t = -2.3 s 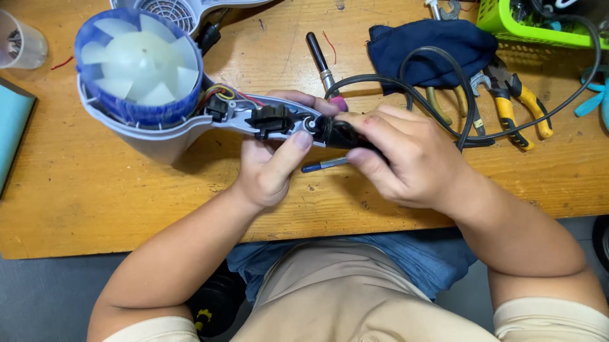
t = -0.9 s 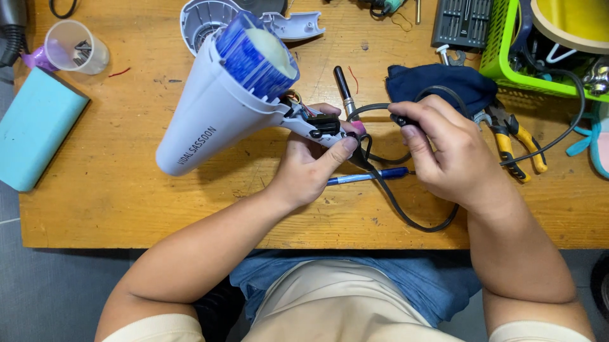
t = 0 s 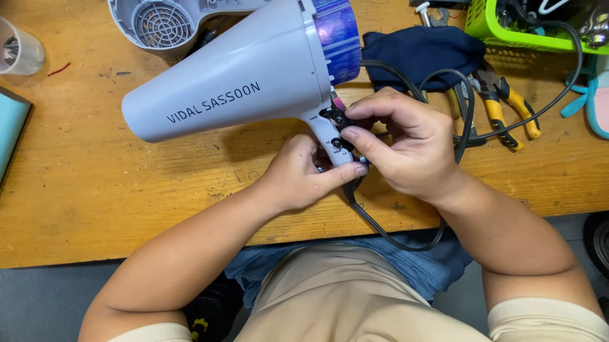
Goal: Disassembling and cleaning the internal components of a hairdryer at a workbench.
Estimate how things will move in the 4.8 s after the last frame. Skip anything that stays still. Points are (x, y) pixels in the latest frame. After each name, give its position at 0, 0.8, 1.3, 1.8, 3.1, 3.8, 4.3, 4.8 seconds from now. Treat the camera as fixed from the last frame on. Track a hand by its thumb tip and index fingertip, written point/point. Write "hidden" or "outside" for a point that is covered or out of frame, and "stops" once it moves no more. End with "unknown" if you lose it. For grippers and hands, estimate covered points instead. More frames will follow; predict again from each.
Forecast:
lavender hairdryer body with blue fan and cord: (266, 76) (275, 76) (282, 71) (284, 78) (271, 70) (276, 60) (282, 61) (286, 59)
left hand: (361, 170)/(355, 147) (363, 175)/(355, 149) (365, 175)/(354, 148) (366, 179)/(352, 161) (357, 165)/(338, 107) (323, 126)/(339, 107) (328, 130)/(339, 116) (321, 123)/(338, 116)
right hand: (346, 132)/(351, 112) (345, 129)/(349, 115) (345, 126)/(351, 115) (346, 127)/(349, 123) (343, 126)/(345, 113) (337, 122)/(336, 109) stops

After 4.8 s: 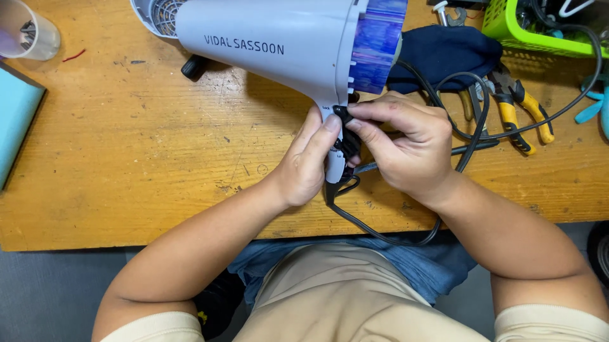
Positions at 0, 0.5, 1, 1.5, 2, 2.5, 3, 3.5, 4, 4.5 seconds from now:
lavender hairdryer body with blue fan and cord: (300, 52) (300, 51) (304, 51) (287, 46) (294, 52) (315, 64) (320, 71) (318, 61) (323, 58) (324, 55)
small black switch button: (343, 114) (338, 115) (342, 117) (360, 133) (360, 132) (368, 130) (371, 131) (373, 131) (355, 128) hidden
left hand: (333, 119)/(350, 112) (334, 121)/(347, 115) (338, 124)/(348, 119) (330, 112)/(333, 128) (317, 104)/(341, 126) (330, 130)/(348, 130) (318, 115)/(352, 130) (293, 111)/(344, 144) (309, 130)/(341, 98) (311, 148)/(340, 101)
right hand: (347, 118)/(350, 110) (344, 122)/(346, 115) (349, 130)/(355, 112) (370, 142)/(371, 130) (374, 143)/(356, 145) (384, 142)/(372, 141) (385, 142)/(373, 141) (373, 145)/(355, 150) (336, 163)/(336, 137) (355, 153)/(342, 127)

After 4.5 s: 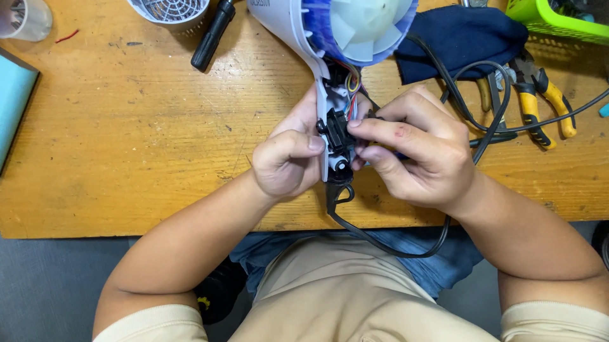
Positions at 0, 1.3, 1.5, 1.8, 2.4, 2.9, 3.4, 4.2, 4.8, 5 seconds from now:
lavender hairdryer body with blue fan and cord: (335, 48) (338, 69) (342, 68) (346, 67) (348, 67) (336, 71) (330, 62) (335, 55) (337, 44) (333, 44)
small black switch button: hidden (375, 123) (364, 121) hidden hidden hidden (396, 124) (376, 124) hidden hidden
left hand: (319, 146)/(350, 96) (293, 91)/(368, 100) (294, 94)/(365, 104) (305, 98)/(365, 89) (312, 103)/(370, 88) (303, 104)/(353, 111) (306, 98)/(349, 106) (313, 92)/(354, 113) (319, 94)/(351, 96) (327, 96)/(356, 101)
right hand: (365, 152)/(352, 124) (352, 166)/(354, 134) (336, 174)/(346, 129) (333, 170)/(340, 123) (328, 168)/(346, 124) (378, 144)/(364, 129) (395, 129)/(376, 106) (381, 131)/(363, 109) (357, 143)/(364, 127) (374, 116)/(373, 97)

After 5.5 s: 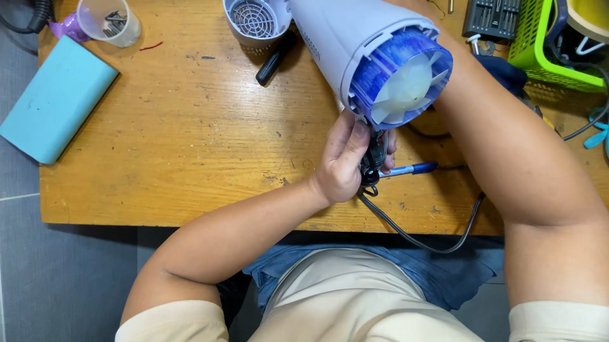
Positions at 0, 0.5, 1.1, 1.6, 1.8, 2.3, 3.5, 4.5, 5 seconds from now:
lavender hairdryer body with blue fan and cord: (366, 62) (338, 79) (241, 47) (230, 49) (227, 42) (233, 45) stops
lavender hairdryer rear cover with grille: (259, 21) (343, 33) (428, 46) (380, 92) (375, 105) (378, 99) (416, 87) (423, 97) (421, 98)
navy cleaning cloth: (502, 74) (502, 74) (502, 74) (502, 74) (502, 74) (502, 74) (497, 75) (428, 136) (428, 138)
left hand: (363, 127)/(384, 123) (357, 143)/(381, 133) (281, 64)/(287, 63) (286, 58)/(274, 63) (285, 56)/(267, 66) (312, 137)/(288, 107) (412, 151)/(398, 146) (404, 149)/(389, 147) (401, 149)/(386, 148)

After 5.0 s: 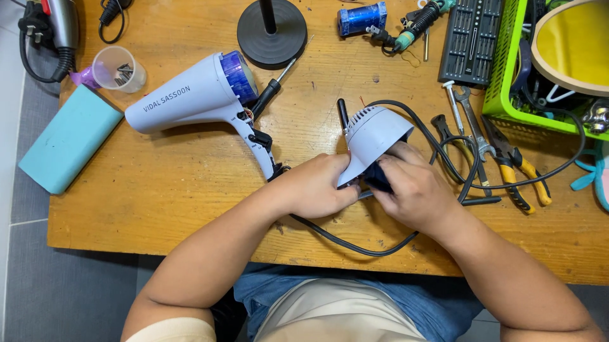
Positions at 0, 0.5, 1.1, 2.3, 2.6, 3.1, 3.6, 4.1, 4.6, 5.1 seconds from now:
lavender hairdryer rear cover with grille: (373, 138) (367, 124) (375, 126) (398, 150) (397, 157) (363, 113) (375, 143) (383, 151) (384, 154) (379, 168)
navy cleaning cloth: (375, 176) (380, 160) (406, 109) (427, 161) (438, 147) (440, 135) (421, 133) (434, 150) (420, 141) (394, 128)
left hand: (357, 185)/(345, 183) (350, 169)/(338, 173) (360, 173)/(343, 175) (370, 186)/(357, 185) (371, 197)/(357, 188) (348, 154)/(341, 173) (360, 173)/(348, 190) (360, 173)/(351, 196) (364, 183)/(357, 175) (359, 188)/(350, 179)
right hand: (370, 179)/(379, 167) (376, 179)/(383, 184) (414, 144)/(407, 132) (426, 154)/(416, 141) (416, 150)/(418, 138) (429, 135)/(455, 94) (410, 168)/(454, 94) (410, 135)/(410, 124) (439, 167)/(416, 115) (399, 200)/(387, 139)

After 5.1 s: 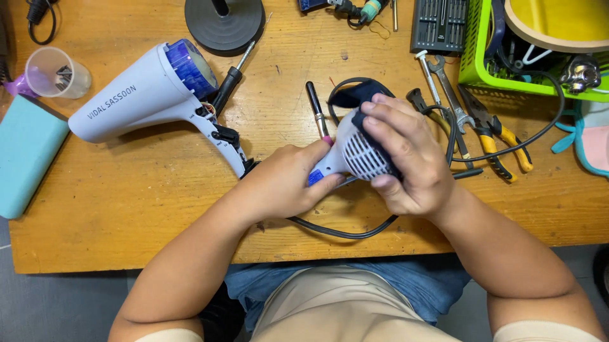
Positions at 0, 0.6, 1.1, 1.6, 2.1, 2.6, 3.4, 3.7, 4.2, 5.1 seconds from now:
lavender hairdryer rear cover with grille: (358, 152) (374, 181) (382, 190) (374, 139) (367, 154) (367, 183) (371, 155) (375, 179) (383, 187) (392, 167)
navy cleaning cloth: (366, 109) (363, 124) (362, 140) (395, 119) (404, 162) (402, 189) (408, 154) (417, 181) (434, 185) (435, 178)
left hand: (339, 176)/(329, 166) (341, 192)/(333, 181) (344, 196)/(340, 181) (352, 171)/(341, 164) (344, 188)/(336, 186) (335, 202)/(325, 187) (331, 176)/(327, 148) (334, 193)/(337, 167) (347, 213)/(351, 186) (340, 192)/(333, 129)
right hand: (378, 186)/(361, 122) (430, 198)/(364, 145) (420, 233)/(359, 169) (402, 213)/(400, 104) (396, 187)/(393, 113) (358, 235)/(356, 158) (366, 199)/(383, 118) (385, 230)/(378, 135) (437, 243)/(360, 141) (373, 220)/(418, 131)

